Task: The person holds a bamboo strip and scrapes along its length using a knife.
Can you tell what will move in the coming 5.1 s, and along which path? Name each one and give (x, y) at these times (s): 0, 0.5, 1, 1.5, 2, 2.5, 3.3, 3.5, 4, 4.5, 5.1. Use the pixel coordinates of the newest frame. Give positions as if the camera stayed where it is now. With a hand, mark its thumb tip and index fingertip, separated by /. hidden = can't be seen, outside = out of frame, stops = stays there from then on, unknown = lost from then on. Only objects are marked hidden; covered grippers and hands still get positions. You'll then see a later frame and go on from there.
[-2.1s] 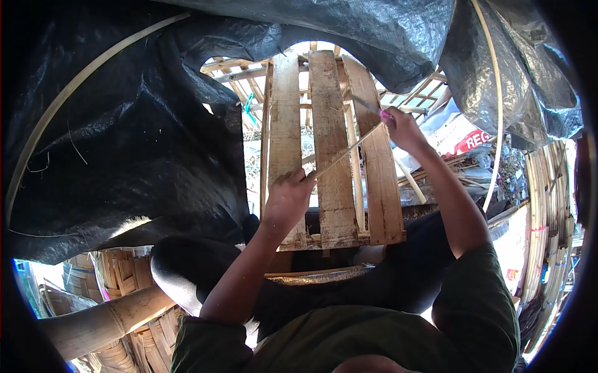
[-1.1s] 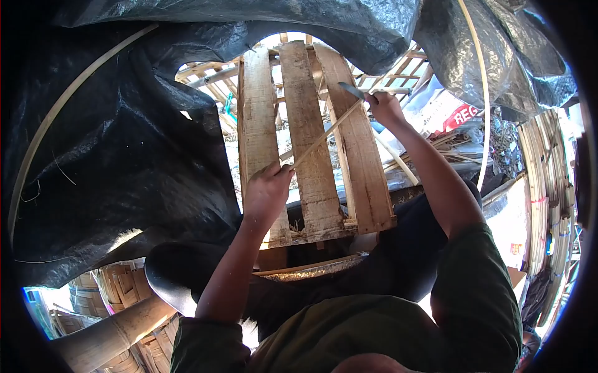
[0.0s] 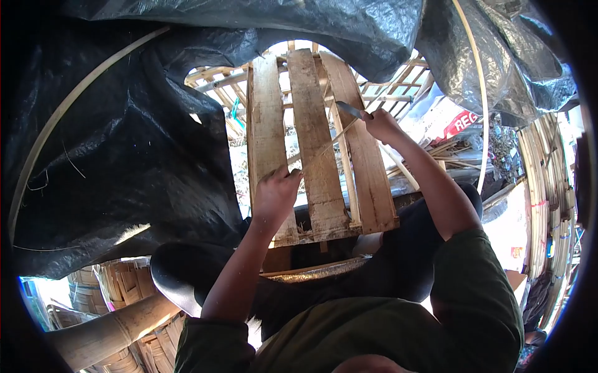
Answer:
knife with pink handle: (357, 113) (368, 107) (362, 113) (357, 116) (328, 139) (351, 121) (327, 140) (326, 142) (341, 124) (368, 96) (364, 104)
left hand: (299, 178)/(297, 176) (301, 177)/(300, 175) (303, 177)/(299, 174) (303, 178)/(299, 174) (300, 176)/(298, 173) (302, 172)/(298, 175) (300, 175)/(301, 175) (300, 174)/(299, 174) (304, 170)/(299, 171) stops
right hand: (364, 112)/(373, 126) (370, 105)/(378, 118) (362, 116)/(369, 129) (362, 115)/(368, 127) (340, 136)/(348, 146) (351, 126)/(359, 138) (334, 138)/(344, 149) (332, 141)/(342, 152) (350, 131)/(356, 137) (371, 97)/(381, 107) (368, 104)/(377, 120)

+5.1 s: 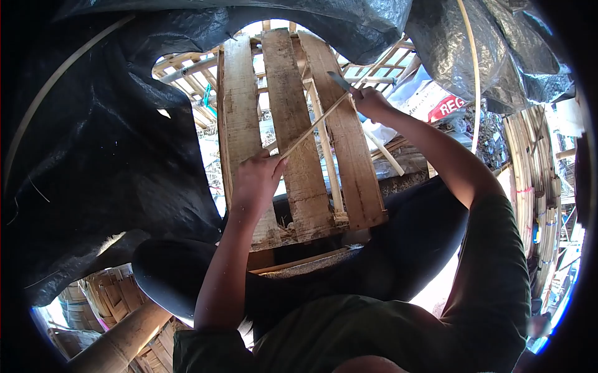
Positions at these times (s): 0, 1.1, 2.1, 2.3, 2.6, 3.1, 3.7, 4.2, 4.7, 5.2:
knife with pink handle: (348, 88) (320, 111) (355, 88) (362, 85) (352, 85) (335, 93) (322, 107) (319, 112) (322, 61) (308, 130)
right hand: (352, 87)/(361, 105) (330, 113)/(337, 122) (360, 87)/(364, 101) (361, 85)/(366, 101) (355, 86)/(363, 102) (343, 91)/(351, 106) (328, 108)/(340, 122) (325, 116)/(334, 126) (324, 68)/(334, 80) (316, 142)/(323, 149)

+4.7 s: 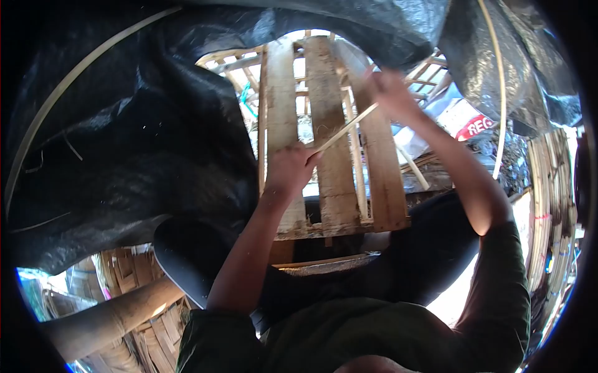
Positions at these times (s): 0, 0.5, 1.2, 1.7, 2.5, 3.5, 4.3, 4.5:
knife with pink handle: (363, 68) (345, 131) (367, 121) (327, 145) (345, 83) (327, 140) (348, 122) (330, 134)
thin bamboo strip: (366, 112) (371, 105) (352, 125) (348, 127) (343, 126) (342, 127) (345, 124) (347, 125)
left hand: (320, 155)/(312, 157) (320, 155)/(314, 153) (292, 178)/(289, 171) (294, 176)/(291, 171) stops
right hand: (364, 75)/(372, 87) (351, 143)/(356, 151) (373, 126)/(378, 138) (327, 151)/(338, 165) (354, 98)/(359, 114) (326, 146)/(337, 148) (346, 130)/(353, 144) (333, 136)/(345, 154)

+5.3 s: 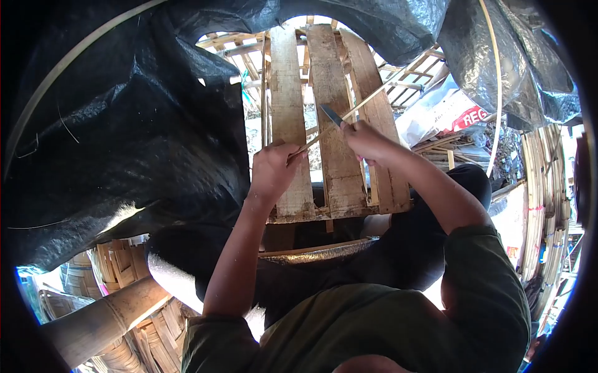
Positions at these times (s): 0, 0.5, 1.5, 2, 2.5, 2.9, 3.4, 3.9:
knife with pink handle: (338, 121) (368, 97) (351, 123) (381, 98) (375, 98) (388, 106) (385, 94) (356, 125)
thin bamboo strip: (355, 108) (360, 109) (372, 108) (374, 105) (374, 107) (375, 104) (370, 103) (367, 103)
left hand: (303, 155)/(297, 152) (306, 155)/(300, 150) (328, 154)/(324, 151) (329, 153)/(325, 150) (328, 154)/(324, 151) (328, 154)/(325, 150) stops
right hand: (340, 124)/(352, 144) (382, 103)/(388, 107) (357, 127)/(363, 142) (379, 101)/(383, 122) (374, 102)/(381, 125) (386, 119)/(387, 125) (385, 99)/(388, 116) (366, 126)/(371, 139)

